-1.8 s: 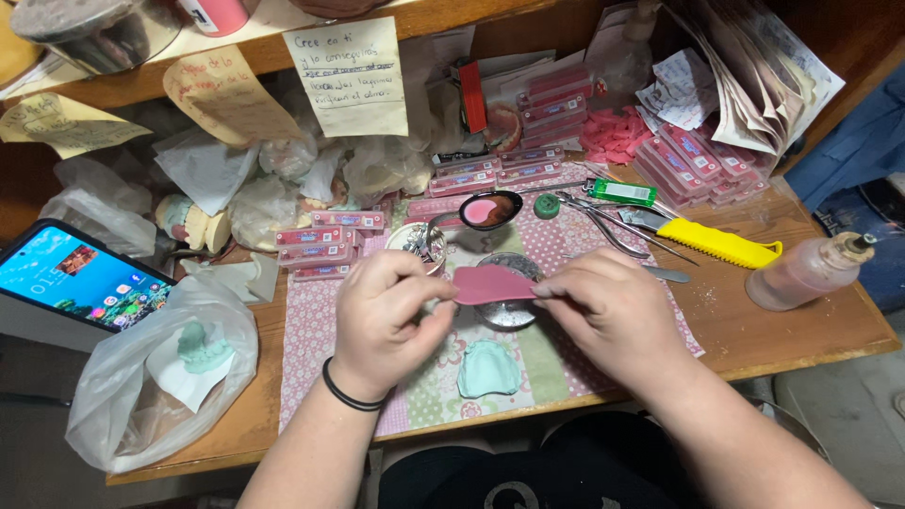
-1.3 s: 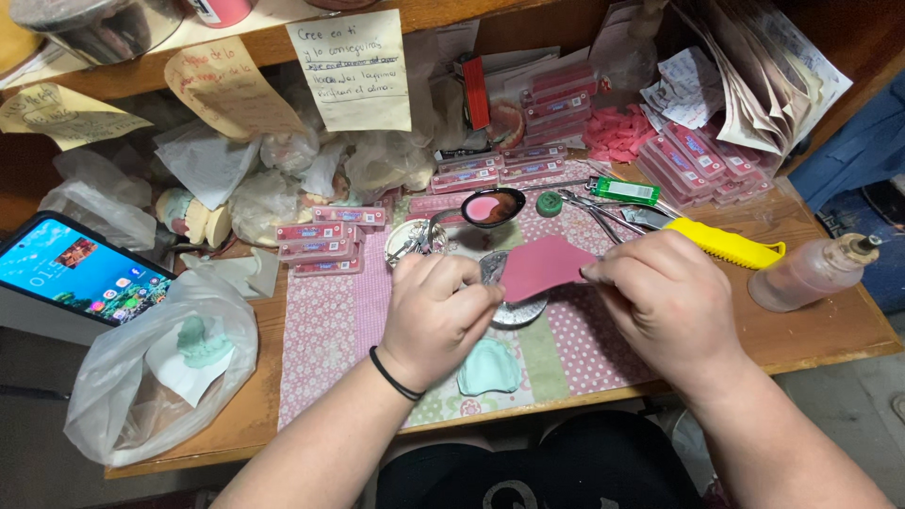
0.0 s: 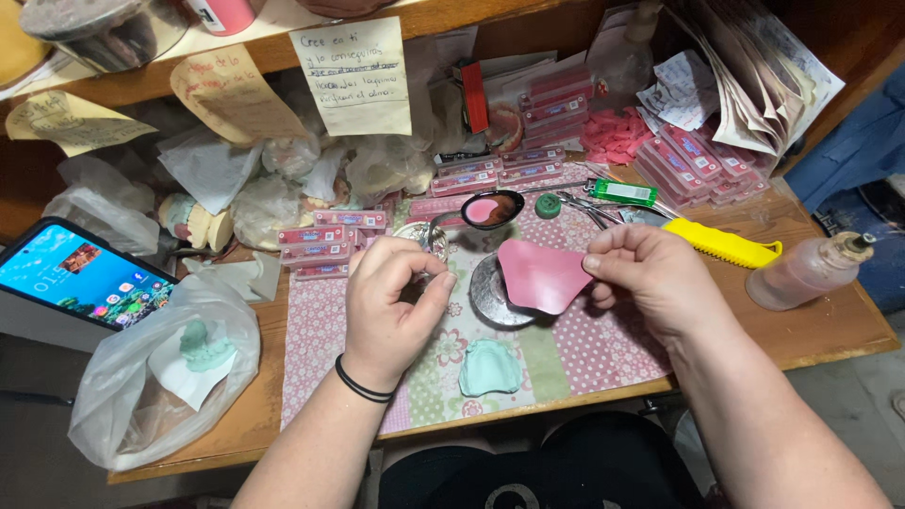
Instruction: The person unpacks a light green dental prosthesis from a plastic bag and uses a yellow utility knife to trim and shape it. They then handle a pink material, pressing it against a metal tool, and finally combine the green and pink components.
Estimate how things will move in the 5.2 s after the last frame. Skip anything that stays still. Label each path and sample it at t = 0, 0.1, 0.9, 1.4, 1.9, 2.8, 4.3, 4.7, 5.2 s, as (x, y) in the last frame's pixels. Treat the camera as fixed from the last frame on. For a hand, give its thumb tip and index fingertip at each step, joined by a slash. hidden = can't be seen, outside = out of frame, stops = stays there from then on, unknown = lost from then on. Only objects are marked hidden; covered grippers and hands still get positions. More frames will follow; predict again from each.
pink wax sheet: (542, 276) (530, 287) (497, 270) (526, 270) (485, 261) (490, 276) (509, 280) (531, 273) (495, 266)
left hand: (452, 274)/(442, 272) (453, 273)/(443, 275) (454, 278)/(454, 264) (490, 298)/(485, 301) (444, 272)/(444, 274) (446, 280)/(444, 281) (463, 296)/(477, 292) (486, 298)/(491, 300) (451, 275)/(453, 279)
right hand: (581, 268)/(586, 257) (570, 278)/(585, 262) (544, 272)/(545, 256) (577, 269)/(571, 272) (533, 273)/(533, 278) (541, 286)/(539, 289) (560, 276)/(552, 274) (584, 266)/(578, 265) (547, 274)/(547, 277)

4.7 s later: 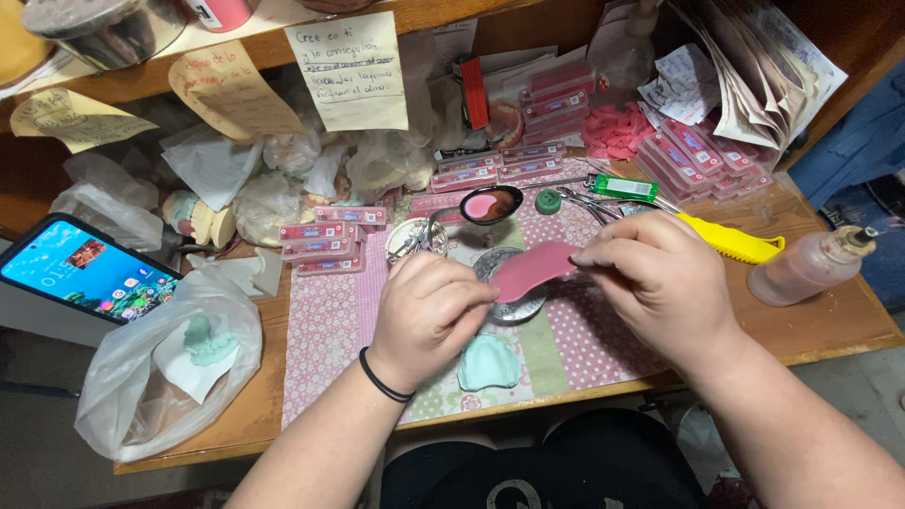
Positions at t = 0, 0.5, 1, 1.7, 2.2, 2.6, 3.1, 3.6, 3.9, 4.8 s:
pink wax sheet: (533, 269) (497, 262) (493, 291) (508, 276) (528, 264) (474, 300) (481, 358) (486, 357) stops
left hand: (487, 294)/(492, 296) (453, 271)/(455, 274) (451, 275)/(448, 260) (458, 283)/(469, 270) (481, 285)/(488, 284) (418, 302)/(425, 298) (431, 378)/(439, 380) (448, 383)/(450, 387) (448, 383)/(452, 387) (469, 409)/(466, 368)
right hand: (586, 262)/(581, 261) (550, 270)/(549, 273) (531, 275)/(551, 252) (557, 272)/(550, 263) (578, 250)/(573, 245) (528, 298)/(522, 295) (540, 378)/(528, 366) (538, 381)/(526, 370) (538, 381)/(523, 370) (505, 426)/(493, 378)

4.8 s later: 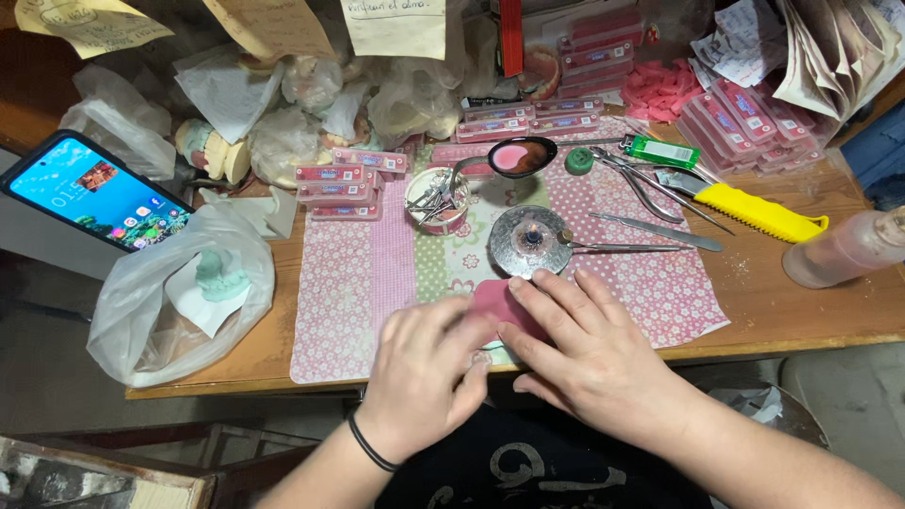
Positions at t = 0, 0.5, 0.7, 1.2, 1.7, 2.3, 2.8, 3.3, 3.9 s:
pink wax sheet: (502, 307) (493, 313) (491, 314) (510, 323) (537, 354) (537, 351) (532, 352) (534, 350) (544, 352)
light green dental cast: hidden hidden hidden (502, 319) (529, 328) (519, 332) (519, 358) (518, 358) (522, 375)
left hand: (481, 361)/(481, 320) (488, 338)/(463, 272) (491, 337)/(466, 268) (492, 338)/(463, 259) (520, 365)/(504, 298) (515, 347)/(498, 290) (514, 341)/(496, 287) (500, 332)/(497, 298) (517, 364)/(536, 356)
right hand: (515, 382)/(507, 333) (517, 402)/(504, 332) (515, 406)/(503, 330) (529, 351)/(531, 278) (523, 350)/(525, 325) (528, 339)/(521, 316) (540, 330)/(533, 297) (536, 338)/(533, 292) (568, 401)/(547, 295)

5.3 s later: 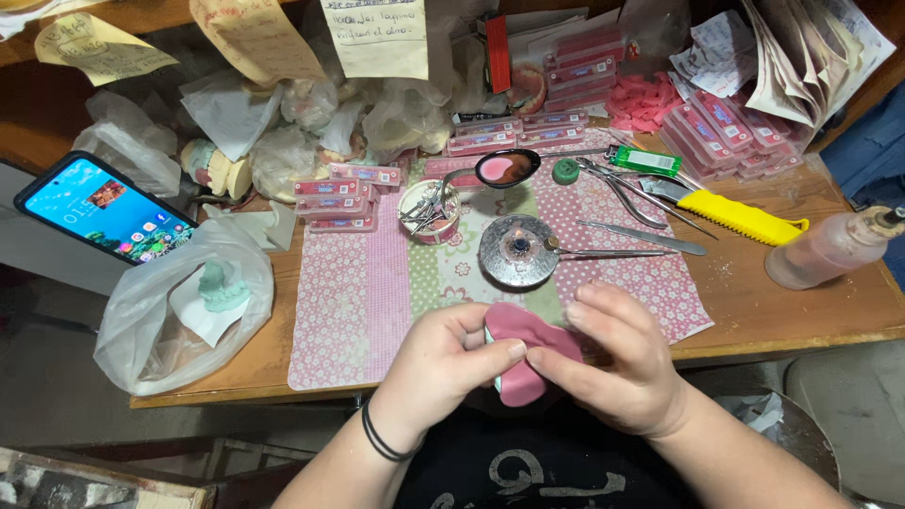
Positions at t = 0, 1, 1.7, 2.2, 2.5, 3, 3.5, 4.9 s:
pink wax sheet: (526, 348) (510, 323) (490, 301) (490, 306) (490, 313) (491, 315) (496, 320) (475, 327)
light green dental cast: (495, 353) (476, 300) (460, 276) (460, 278) (461, 282) (463, 285) (469, 288) (491, 342)
translucent alcohol torch bottle: (830, 249) (830, 249) (639, 315) (576, 332) (575, 310) (569, 317) (633, 282) (730, 256)
left hand: (522, 347)/(536, 330) (483, 317)/(506, 299) (460, 292)/(474, 269) (460, 295)/(477, 272) (458, 303)/(478, 279) (464, 304)/(480, 283) (468, 307)/(486, 290) (477, 345)/(488, 298)
right hand: (542, 356)/(532, 355) (655, 329)/(670, 289) (603, 345)/(652, 285) (543, 361)/(577, 297) (545, 336)/(578, 278) (545, 345)/(578, 285) (595, 302)/(644, 251) (500, 365)/(497, 321)

